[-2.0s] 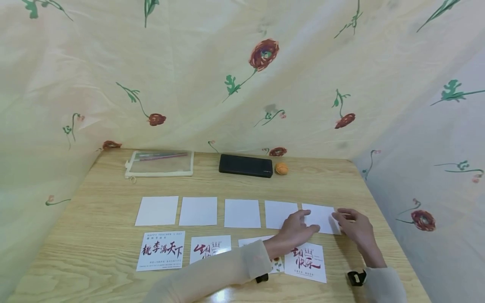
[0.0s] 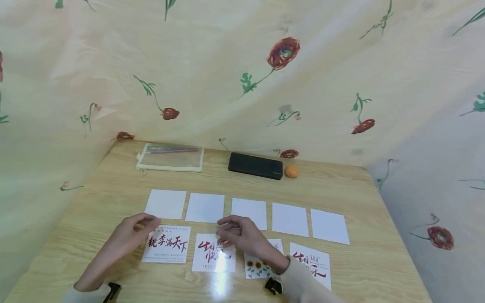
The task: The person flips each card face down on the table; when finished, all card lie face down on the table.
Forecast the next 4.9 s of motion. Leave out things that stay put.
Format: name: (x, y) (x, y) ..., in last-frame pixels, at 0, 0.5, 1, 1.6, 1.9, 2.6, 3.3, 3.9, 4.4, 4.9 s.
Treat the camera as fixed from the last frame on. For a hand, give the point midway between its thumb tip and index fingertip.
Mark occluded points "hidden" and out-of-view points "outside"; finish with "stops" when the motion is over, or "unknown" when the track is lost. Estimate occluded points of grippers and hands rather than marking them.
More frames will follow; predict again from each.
white card with one line of red calligraphy: (167, 243) (167, 243) (167, 243) (170, 244) (172, 243) (170, 241) (167, 240) (174, 231) (170, 227) (167, 236)
left hand: (167, 219) (155, 222) (155, 225) (160, 226) (160, 226) (163, 225) (168, 227) (181, 226) (167, 217) (159, 229)
right hand: (226, 228) (208, 227) (203, 232) (200, 232) (206, 224) (204, 224) (199, 222) (184, 229) (192, 223) (200, 227)

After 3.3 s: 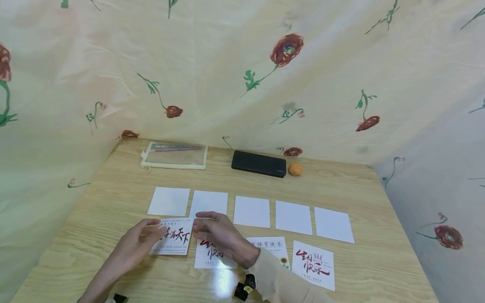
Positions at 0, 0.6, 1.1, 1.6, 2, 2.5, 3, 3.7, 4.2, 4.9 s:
white card with one line of red calligraphy: (171, 237) (178, 228) (174, 224) (171, 233) (172, 234) stops
left hand: (172, 224) (184, 223) (171, 215) (164, 227) (164, 230) (164, 229) (169, 226) (201, 231) (208, 233) (211, 234)
right hand: (203, 219) (188, 226) (196, 221) (203, 224) (204, 224) (204, 226) (217, 222) (246, 222) (251, 228) (251, 232)

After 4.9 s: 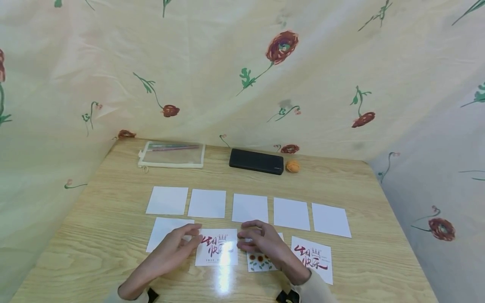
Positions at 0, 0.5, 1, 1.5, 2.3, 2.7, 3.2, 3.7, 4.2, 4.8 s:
white birthday card with red lettering: (217, 247) (217, 246) (220, 243) (226, 239) (224, 233) (223, 237) (223, 240) stops
left hand: (210, 232) (213, 231) (223, 238) (234, 239) (218, 226) (214, 232) (215, 237) (215, 237) (215, 235) (233, 235)
right hand: (249, 229) (252, 227) (247, 227) (236, 232) (248, 227) (252, 229) (253, 232) (251, 232) (254, 230) (274, 228)

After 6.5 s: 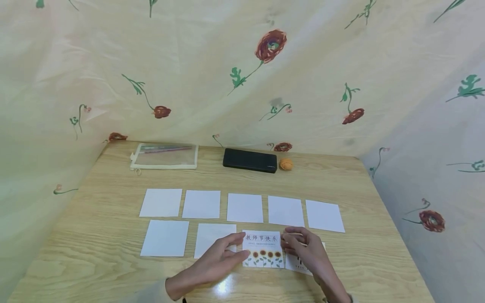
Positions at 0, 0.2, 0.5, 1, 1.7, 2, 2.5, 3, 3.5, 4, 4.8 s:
white card with sunflowers: (263, 249) (263, 249) (263, 248) (264, 248) (262, 242) (259, 241) (264, 239) (266, 243) (265, 245) (263, 245) (261, 244)
left hand: (255, 243) (255, 244) (255, 244) (259, 245) (268, 241) (266, 236) (257, 229) (256, 236) (256, 241) (257, 243) (270, 239)
right hand: (293, 232) (293, 232) (293, 232) (293, 232) (271, 237) (273, 234) (286, 233) (290, 235) (292, 234) (292, 234) (305, 231)

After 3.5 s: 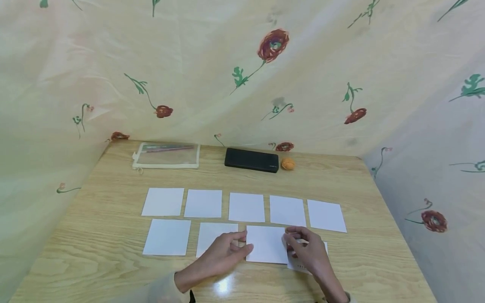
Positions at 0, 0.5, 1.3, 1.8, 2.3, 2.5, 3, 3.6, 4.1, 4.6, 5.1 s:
left hand: (258, 240) (259, 243) (272, 239) (294, 252) (308, 256) (309, 256) (309, 255) (308, 254) (311, 255) (313, 245) (306, 241)
right hand: (294, 233) (293, 234) (306, 230) (329, 234) (338, 240) (339, 242) (337, 244) (337, 243) (343, 238) (316, 242) (317, 239)

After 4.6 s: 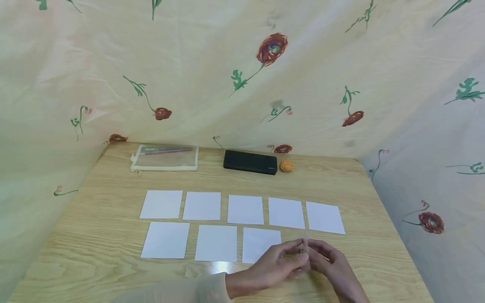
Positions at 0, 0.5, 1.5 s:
right hand: (314, 244) (315, 241) (327, 242)

